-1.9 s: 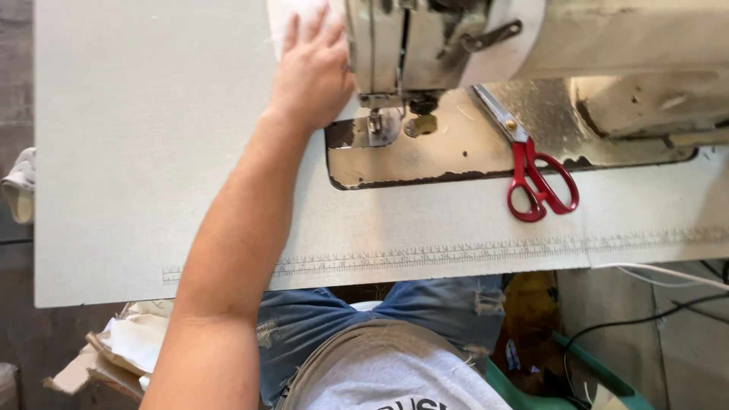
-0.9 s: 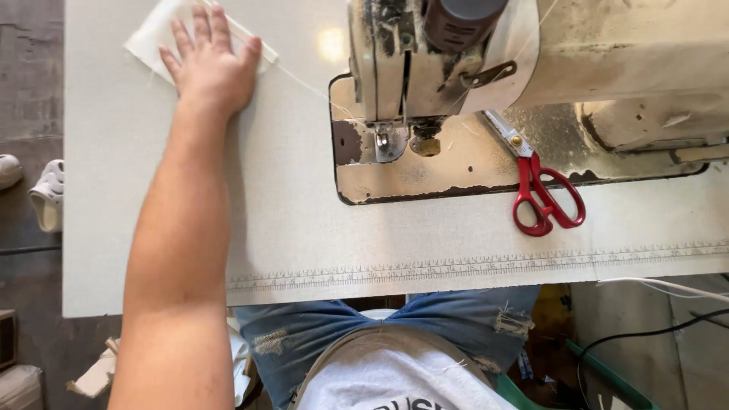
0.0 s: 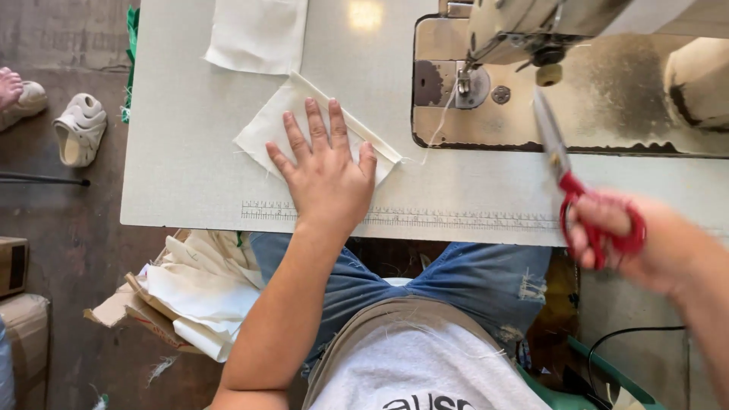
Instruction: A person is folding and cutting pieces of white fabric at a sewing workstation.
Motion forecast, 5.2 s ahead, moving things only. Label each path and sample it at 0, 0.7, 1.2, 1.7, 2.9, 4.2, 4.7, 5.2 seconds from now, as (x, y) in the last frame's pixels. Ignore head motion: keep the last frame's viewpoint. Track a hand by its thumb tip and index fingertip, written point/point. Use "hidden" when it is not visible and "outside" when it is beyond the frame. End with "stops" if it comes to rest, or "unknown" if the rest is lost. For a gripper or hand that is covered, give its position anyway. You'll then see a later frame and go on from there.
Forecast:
red-handled scissors: (567, 182) (390, 220) (513, 209) (509, 231) (570, 257) (467, 267) (571, 257) (493, 235)
white fabric piece: (313, 142) (273, 149) (334, 222) (358, 253) (583, 108) stops
white fabric piece: (257, 32) (257, 32) (317, 77) (395, 112) (309, 192) (347, 199) (503, 114) (503, 114)
white fabric piece: hidden hidden hidden hidden (320, 84) (322, 74) (300, 190) (345, 239)
white fabric piece: hidden hidden hidden hidden hidden hidden (309, 86) (364, 105)
left hand: (368, 143)/(331, 100) (326, 142)/(280, 104) (381, 168)/(362, 116) (413, 220)/(413, 137) (355, 260)/(338, 251) (402, 133)/(366, 69) (332, 259)/(326, 251) (394, 218)/(390, 138)
right hand: (573, 213)/(566, 229) (419, 233)/(402, 263) (530, 260)/(543, 257) (531, 264)/(562, 257) (584, 297)/(595, 302) (488, 304)/(511, 301) (578, 293)/(587, 301) (507, 273)/(541, 264)

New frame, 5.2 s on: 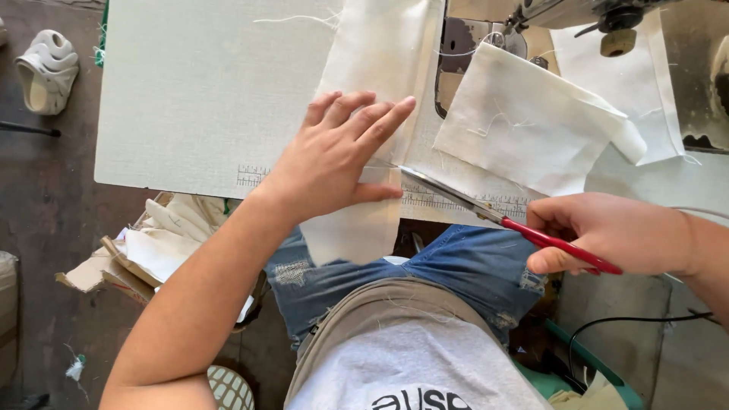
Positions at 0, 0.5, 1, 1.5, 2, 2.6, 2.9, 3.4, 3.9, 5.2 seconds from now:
red-handled scissors: (506, 222) (500, 209) (484, 253) (562, 255) (524, 234) (512, 197) (490, 265) (536, 242) (492, 220) (507, 235)
white fabric piece: (353, 216) (344, 215) (390, 202) (497, 139) (497, 139) (497, 139) (497, 139) (497, 139) (497, 139) hidden
white fabric piece: (382, 63) (384, 64) (329, 39) (326, 189) (351, 216) (356, 219) (398, 195) (468, 116) (468, 116) hidden
white fabric piece: hidden hidden hidden (353, 65) (398, 81) (391, 58) (347, 35) (335, 219) (336, 226) (506, 132)
white fabric piece: hidden hidden hidden hidden hidden hidden hidden (317, 74) (376, 80) (339, 216)
left hand: (404, 196)/(409, 104) (397, 210)/(413, 103) (418, 142)/(373, 42) (341, 247)/(331, 247) (411, 208)/(413, 114) (417, 192)/(398, 79) (399, 108)/(361, 48) (372, 281)/(337, 242) (380, 220)/(390, 146) (386, 184)/(374, 113)
right hand: (520, 263)/(554, 255) (515, 253)/(551, 240) (508, 298)/(530, 292) (580, 296)/(592, 299) (544, 278)/(574, 264) (528, 250)/(566, 240) (511, 306)/(537, 301) (546, 286)/(573, 284) (506, 260)/(544, 253) (520, 278)/(553, 276)

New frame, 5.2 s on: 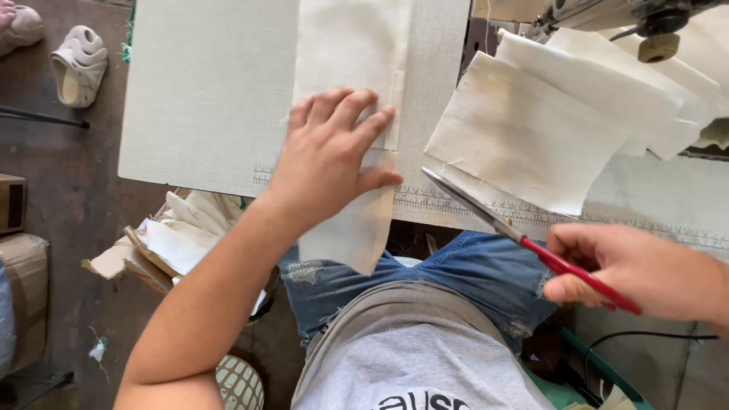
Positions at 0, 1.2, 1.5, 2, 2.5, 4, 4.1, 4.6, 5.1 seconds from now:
red-handled scissors: (522, 240) (556, 237) (585, 266) (516, 231) (511, 247) (543, 229) (554, 238) (539, 221) (531, 229)
white fabric piece: (347, 216) (455, 148) (539, 136) (539, 136) (539, 136) hidden hidden hidden hidden
white fabric piece: (353, 63) (271, 47) (324, 168) (346, 218) (358, 198) (520, 133) stops
white fabric piece: hidden hidden (367, 57) (409, 73) (339, 42) (380, 219) (374, 216) (362, 219) (383, 211)
white fabric piece: hidden hidden hidden hidden hidden (408, 57) (412, 62) (417, 64) (347, 44)
left hand: (396, 186)/(386, 112) (322, 111)/(314, 90) (364, 238)/(359, 217) (411, 218)/(429, 120) (429, 158)/(383, 54) (428, 204)/(430, 123) (420, 210)/(431, 124) (425, 196)/(437, 123) (431, 147)/(397, 60)
right hand: (534, 286)/(570, 285) (574, 277)/(585, 280) (598, 316)/(615, 313) (529, 276)/(565, 272) (517, 307)/(547, 298) (562, 285)/(598, 270) (568, 283)/(606, 272) (556, 269)/(599, 254) (534, 281)/(573, 276)

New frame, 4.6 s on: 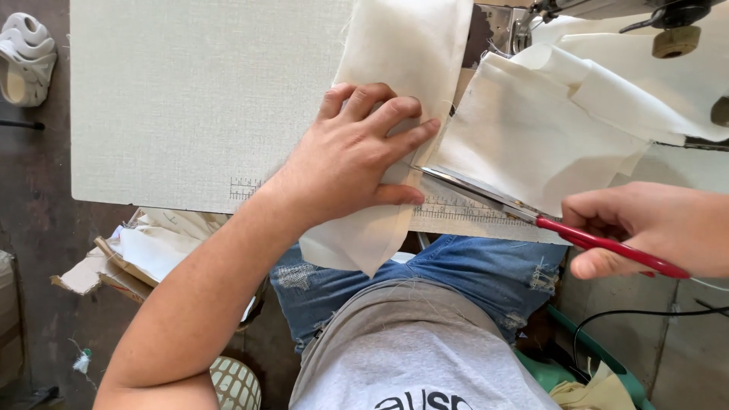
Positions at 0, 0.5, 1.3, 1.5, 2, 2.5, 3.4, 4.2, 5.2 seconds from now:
red-handled scissors: (539, 221) (532, 231) (609, 246) (557, 239) (523, 230) (503, 268) (546, 247) (487, 257) (523, 251)
white fabric piece: (355, 228) (377, 217) (589, 103) (589, 103) (589, 103) (589, 103) hidden hidden hidden
white fabric piece: (408, 57) (329, 36) (311, 202) (333, 234) (354, 234) (382, 210) (497, 141) (497, 141) hidden
white fabric piece: hidden hidden (328, 59) (362, 51) (404, 76) (306, 31) (345, 238) (381, 205) (531, 135)
white fabric piece: hidden hidden hidden hidden hidden hidden (398, 71) (305, 37) (351, 234)
left hand: (422, 202)/(432, 123) (426, 148)/(386, 53) (357, 209)/(347, 182) (395, 197)/(394, 122) (417, 227)/(419, 147) (386, 114)/(351, 66) (409, 217)/(409, 148) (387, 106)/(337, 48) (413, 222)/(416, 156)
right hand: (559, 272)/(602, 254) (538, 286)/(577, 279) (628, 303)/(634, 288) (573, 288)/(608, 273) (542, 284)/(578, 262) (529, 316)/(552, 314) (563, 295)/(600, 278) (511, 306)/(534, 305) (537, 297)/(573, 290)

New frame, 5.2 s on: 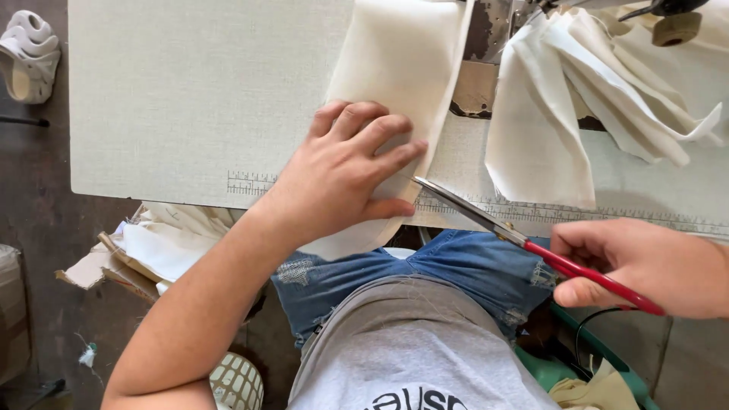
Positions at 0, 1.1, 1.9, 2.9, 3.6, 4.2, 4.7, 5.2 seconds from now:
red-handled scissors: (526, 245) (637, 247) (502, 239) (565, 229) (550, 249) (515, 243) (525, 252) (596, 266)
white fabric piece: (353, 228) (501, 124) (501, 124) hidden hidden hidden hidden hidden
white fabric piece: (399, 68) (317, 208) (346, 226) (462, 136) (525, 124) (525, 124) (525, 124) hidden
white fabric piece: hidden (326, 62) (401, 76) (232, 47) (348, 231) (361, 223) (412, 143) (518, 120)
white fabric piece: hidden hidden hidden hidden (374, 54) (409, 67) (276, 30) (340, 238)
left hand: (415, 214)/(419, 147) (352, 300)/(341, 275) (407, 224)/(426, 125) (301, 100)/(289, 61) (406, 195)/(398, 121) (419, 210)/(419, 114) (337, 85)/(309, 64) (364, 220)/(341, 183)
right hand: (540, 290)/(577, 283) (643, 307)/(645, 299) (516, 291)/(562, 276) (583, 275)/(592, 275) (574, 304)/(591, 297) (534, 296)/(575, 281) (545, 303)/(560, 301) (616, 321)/(630, 309)

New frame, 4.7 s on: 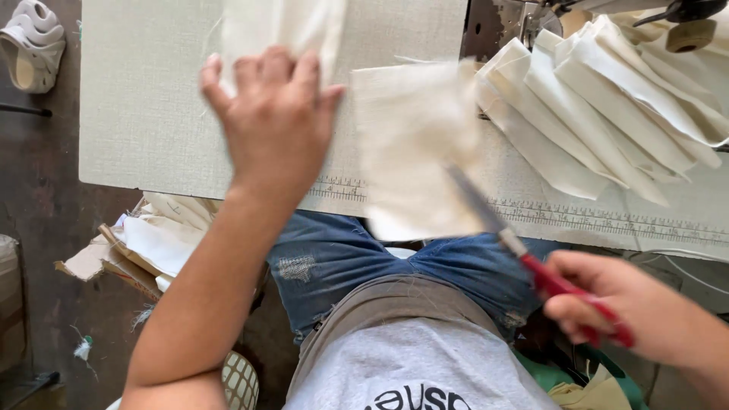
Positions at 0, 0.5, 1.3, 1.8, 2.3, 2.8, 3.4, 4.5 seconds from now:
red-handled scissors: (524, 257) (594, 273) (504, 238) (471, 276) (621, 241) (508, 248) (493, 224) (545, 267)
white fabric piece: (416, 148) (520, 128) (520, 128) (520, 128) hidden hidden hidden hidden
white fabric piece: (285, 34) (343, 240) (342, 241) (367, 199) (508, 119) (508, 119) (508, 119) hidden
white fabric piece: hidden (330, 81) (420, 63) outside (290, 170) (328, 238) (329, 234) (497, 136)
white fabric piece: hidden hidden hidden outside (335, 5) (387, 50) (388, 51) (315, 187)
left hand: (343, 89)/(316, 68) (367, 223)/(345, 186) (416, 225)/(445, 126) (427, 112)/(380, 17) (309, 252)/(331, 243) (397, 207)/(408, 121) (400, 210)/(406, 102) (314, 253)/(328, 229)
right hand: (544, 309)/(558, 307) (613, 328)/(627, 316) (523, 297)/(566, 270) (497, 322)/(520, 309) (638, 287)/(635, 287) (525, 292)/(558, 289) (503, 273)/(550, 264) (559, 316)/(584, 309)

